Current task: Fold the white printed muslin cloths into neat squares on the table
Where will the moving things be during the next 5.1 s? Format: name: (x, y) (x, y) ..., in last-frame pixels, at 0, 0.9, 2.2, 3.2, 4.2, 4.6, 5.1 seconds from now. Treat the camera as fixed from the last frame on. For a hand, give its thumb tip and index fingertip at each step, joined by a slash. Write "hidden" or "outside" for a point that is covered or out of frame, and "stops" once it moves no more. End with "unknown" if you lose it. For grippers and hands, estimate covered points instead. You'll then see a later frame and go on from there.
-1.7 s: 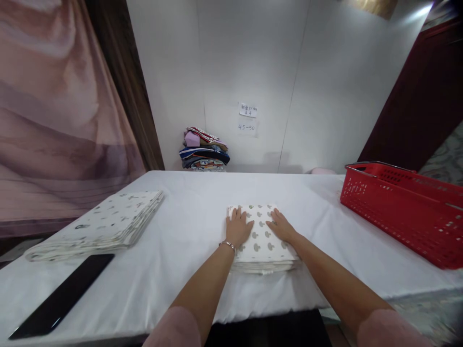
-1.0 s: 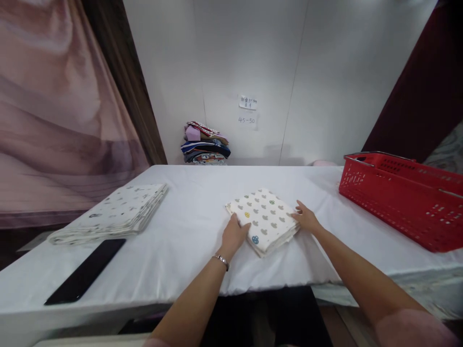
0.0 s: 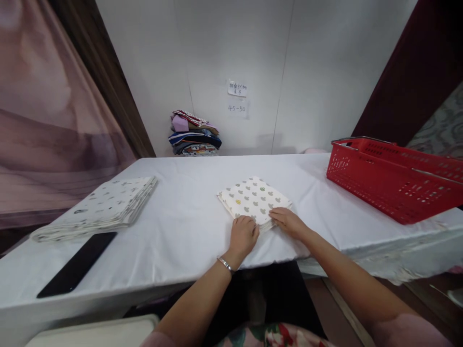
left hand: (258, 226)/(257, 229) (258, 226)/(257, 229) (264, 231)/(261, 228) (229, 203)/(224, 200) (224, 203)/(222, 195) (220, 203)/(224, 197) (219, 205)/(223, 195)

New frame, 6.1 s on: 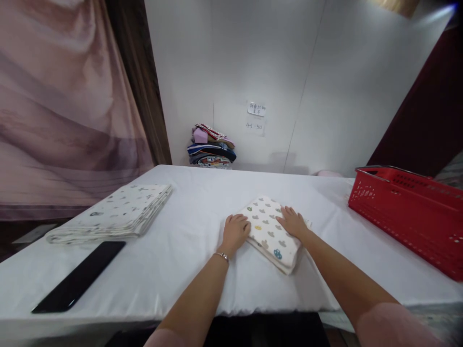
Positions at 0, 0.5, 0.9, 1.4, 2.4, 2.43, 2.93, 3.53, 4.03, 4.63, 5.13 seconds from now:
folded white muslin cloth with grey duck print: (271, 228) (273, 230) (269, 229) (259, 219) (259, 215) (259, 214) (259, 218) (259, 220) (260, 223) (269, 219) (268, 219)
left hand: (250, 225)/(253, 226) (242, 218)/(242, 213) (236, 218)/(234, 208) (230, 219)/(234, 209) (241, 218)/(244, 210) (243, 219)/(246, 212) (241, 221)/(246, 216) (241, 222)/(246, 216) (239, 220)/(241, 211) (249, 223)/(245, 210) (246, 225)/(247, 214)
right hand: (277, 217)/(279, 207) (280, 209)/(283, 209) (273, 206)/(278, 203) (245, 207)/(247, 197) (252, 246)/(251, 226) (253, 244)/(251, 226) (265, 214)/(266, 205) (262, 198)/(263, 196) (261, 201)/(266, 201) (283, 211)/(287, 217) (274, 224)/(275, 215)

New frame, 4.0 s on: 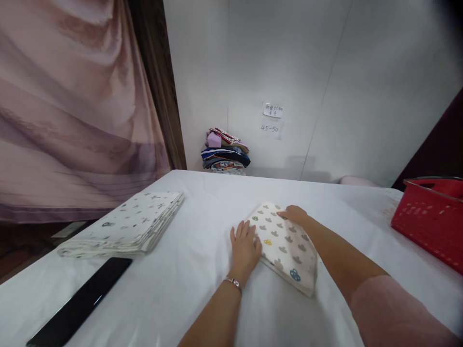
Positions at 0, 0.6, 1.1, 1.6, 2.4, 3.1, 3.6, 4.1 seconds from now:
folded white muslin cloth with grey duck print: (279, 243) (291, 239) (289, 240) (289, 240) (288, 240) (290, 240) (293, 241) (295, 241)
left hand: (256, 239)/(257, 228) (268, 244)/(262, 227) (264, 247)/(265, 231) (265, 247)/(266, 232) (264, 247)/(266, 233) (266, 245)/(266, 234) (285, 272)/(286, 262) (282, 268)/(283, 262)
right hand: (279, 214)/(286, 214) (308, 231)/(312, 237) (298, 247)/(298, 233) (263, 222)/(263, 212) (293, 224)/(292, 217) (312, 256)/(304, 249) (317, 273)/(309, 263) (319, 276)/(309, 265)

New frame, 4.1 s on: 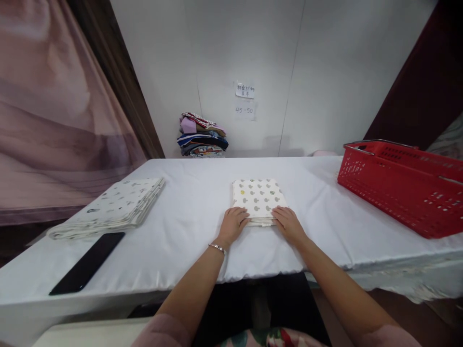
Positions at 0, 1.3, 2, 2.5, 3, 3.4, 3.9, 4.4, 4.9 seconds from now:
left hand: (249, 219)/(250, 216) (246, 215)/(246, 219) (238, 192)/(234, 195) (237, 183)/(235, 188) (237, 183)/(235, 184) (251, 183)/(244, 179) (252, 189)/(242, 183) stops
right hand: (275, 220)/(270, 214) (277, 222)/(271, 214) (276, 221)/(272, 216) (276, 221)/(271, 216) (276, 221)/(271, 217) (276, 219)/(271, 216) (261, 190)/(257, 185) (261, 188)/(266, 182) (265, 200)/(269, 191)

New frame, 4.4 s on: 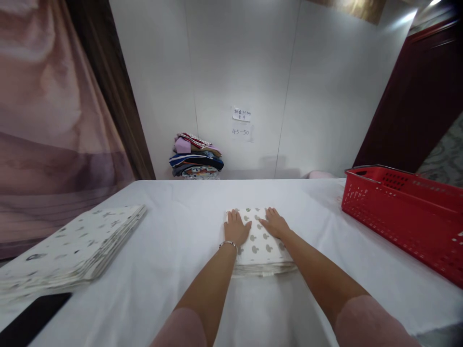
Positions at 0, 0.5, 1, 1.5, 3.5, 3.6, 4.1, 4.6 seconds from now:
folded white muslin cloth with grey duck print: (257, 239) (256, 238) (257, 237) (256, 238) (257, 239) (250, 245) (239, 247) (241, 246)
left hand: (249, 221)/(237, 213) (249, 222)/(237, 213) (253, 236)/(242, 224) (250, 244)/(240, 229) (234, 246)/(224, 229) (222, 238)/(216, 222) (240, 247)/(231, 232) (241, 247)/(232, 233)
right hand: (260, 219)/(265, 210) (266, 235)/(270, 223) (266, 234)/(270, 222) (263, 243)/(264, 232) (277, 244)/(283, 227) (271, 260)/(277, 236) (253, 229)/(252, 214) (251, 228)/(251, 218)

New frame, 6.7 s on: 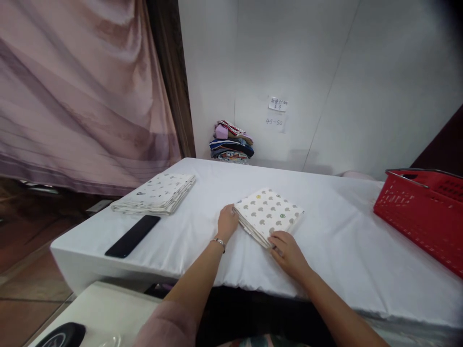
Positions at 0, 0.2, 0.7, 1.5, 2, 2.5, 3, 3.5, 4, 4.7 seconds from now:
left hand: (235, 214)/(234, 205) (234, 210)/(236, 204) (231, 208)/(235, 205) (232, 205)/(235, 199) (255, 217)/(253, 210) (265, 230)/(268, 220) (270, 236)/(270, 221) (279, 247)/(279, 228) (279, 245)/(279, 232) (276, 241)/(279, 240)
right hand: (272, 248)/(267, 240) (273, 249)/(266, 241) (271, 248)/(267, 245) (272, 249)/(264, 242) (272, 248)/(264, 243) (281, 225)/(274, 220) (270, 216)/(270, 209) (279, 211)/(278, 205) (301, 210)/(296, 205) (304, 212)/(295, 209)

